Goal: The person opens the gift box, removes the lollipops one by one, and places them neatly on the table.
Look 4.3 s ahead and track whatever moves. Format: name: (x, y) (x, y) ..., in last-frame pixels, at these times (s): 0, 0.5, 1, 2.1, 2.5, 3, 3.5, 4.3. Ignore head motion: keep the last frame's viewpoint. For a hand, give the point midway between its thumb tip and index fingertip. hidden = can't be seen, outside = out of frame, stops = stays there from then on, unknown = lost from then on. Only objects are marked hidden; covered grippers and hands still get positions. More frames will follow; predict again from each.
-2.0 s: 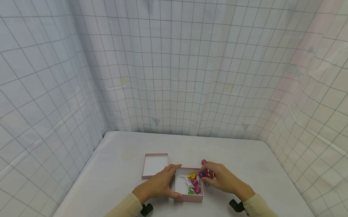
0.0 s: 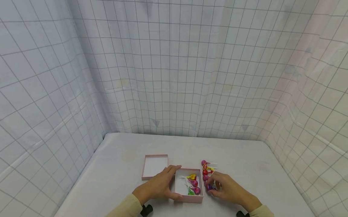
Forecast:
right hand: (202, 189) (202, 190) (202, 190) (202, 189) (199, 184) (190, 179) (182, 185) (180, 190)

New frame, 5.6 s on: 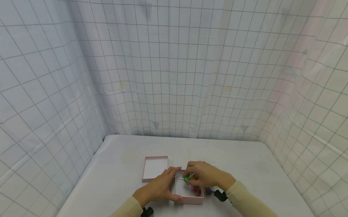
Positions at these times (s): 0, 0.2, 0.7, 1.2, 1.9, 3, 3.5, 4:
green lollipop: (188, 178) (191, 173) (202, 164) (209, 161) (219, 161) (223, 164) stops
right hand: (180, 181) (184, 176) (194, 166) (201, 163) (211, 161) (214, 165) (215, 165) (213, 162)

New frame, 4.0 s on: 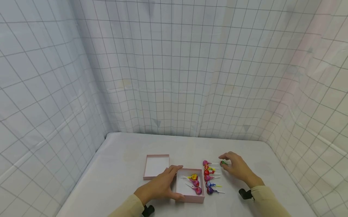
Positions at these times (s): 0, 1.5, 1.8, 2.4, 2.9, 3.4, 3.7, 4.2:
yellow lollipop: (194, 177) (194, 177) (193, 177) (189, 176) (186, 186) (185, 187) (185, 187) (182, 186)
right hand: (214, 161) (187, 177) (186, 179) (183, 180) (180, 186) (178, 189) (179, 189) (176, 189)

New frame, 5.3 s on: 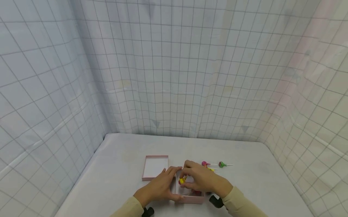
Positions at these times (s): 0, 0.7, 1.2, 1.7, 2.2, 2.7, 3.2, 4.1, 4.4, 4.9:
yellow lollipop: (182, 180) (189, 175) (199, 172) (207, 170) (215, 169) (221, 169) stops
right hand: (175, 183) (183, 176) (192, 174) (200, 171) (208, 170) (213, 171) (216, 170) stops

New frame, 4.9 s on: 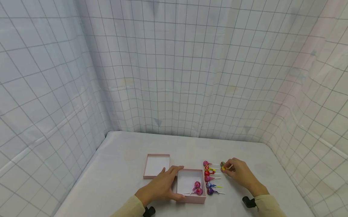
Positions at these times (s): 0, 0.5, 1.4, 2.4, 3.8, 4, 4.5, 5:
pink lollipop: (197, 185) (197, 185) (197, 185) (194, 185) (200, 175) (202, 174) (207, 171) (210, 170)
right hand: (218, 170) (212, 169) (189, 181) (188, 187) (191, 176) (193, 176) (199, 171) (203, 170)

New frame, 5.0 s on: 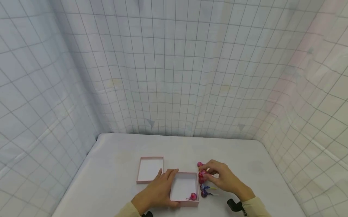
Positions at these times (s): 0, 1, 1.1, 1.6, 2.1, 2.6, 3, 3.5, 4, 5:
pink lollipop: (203, 174) (217, 170) (217, 170) (218, 171) (219, 176) (218, 175) (219, 175) (219, 175) (219, 175) hidden
right hand: (196, 173) (209, 170) (210, 170) (213, 172) (212, 176) (212, 177) (212, 176) (211, 175) (202, 176) (180, 193)

